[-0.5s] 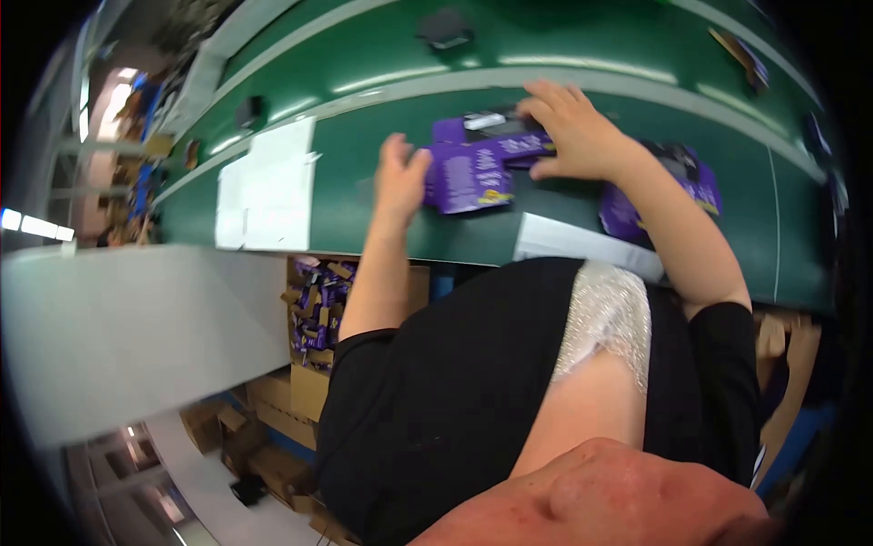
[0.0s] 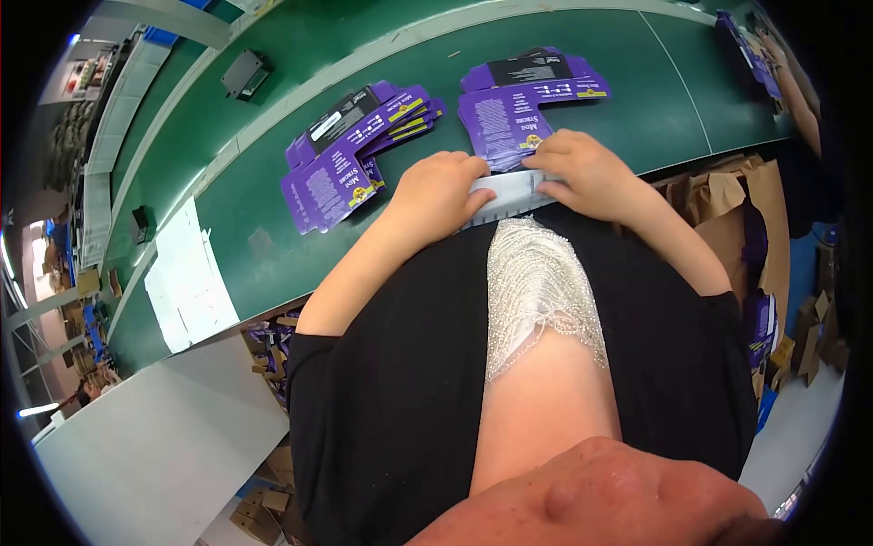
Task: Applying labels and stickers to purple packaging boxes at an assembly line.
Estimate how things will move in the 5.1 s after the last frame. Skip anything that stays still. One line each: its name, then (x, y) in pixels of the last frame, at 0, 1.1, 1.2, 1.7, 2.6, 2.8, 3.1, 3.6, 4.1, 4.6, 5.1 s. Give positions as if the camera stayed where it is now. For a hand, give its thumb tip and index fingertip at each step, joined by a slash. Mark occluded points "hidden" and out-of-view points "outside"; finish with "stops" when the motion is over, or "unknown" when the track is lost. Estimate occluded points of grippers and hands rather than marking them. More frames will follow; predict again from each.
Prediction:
flat purple packaging box: (518, 98) (518, 98) (518, 98) (518, 98) (518, 98) (518, 98) (518, 98) (529, 90) (507, 77) (327, 135) (341, 123)
small white barcode sticker: hidden (544, 138) (547, 113) (515, 53) (501, 60) (502, 60) (511, 58) (513, 58) (451, 67) (381, 85) (313, 111)
small white barcode sticker: hidden (549, 81) (549, 31) (520, 8) (498, 20) (496, 24) (513, 13) (511, 13) (460, 0) (525, 53) (505, 58)
left hand: (482, 191)/(475, 174) (540, 154)/(529, 160) (538, 131)/(530, 123) (519, 97)/(498, 58) (512, 99)/(493, 62) (513, 96)/(499, 58) (518, 92)/(506, 56) (505, 101)/(486, 67) (492, 85)/(472, 13) (431, 102)/(410, 49) (509, 111)/(492, 72)
right hand: (546, 177)/(533, 161) (562, 136)/(568, 79) (560, 99)/(567, 47) (529, 38)/(538, 11) (514, 49)/(515, 21) (518, 52)/(514, 19) (552, 66)/(531, 9) (574, 90)/(532, 17) (529, 83)/outside (535, 39)/(542, 49) (518, 44)/(527, 54)

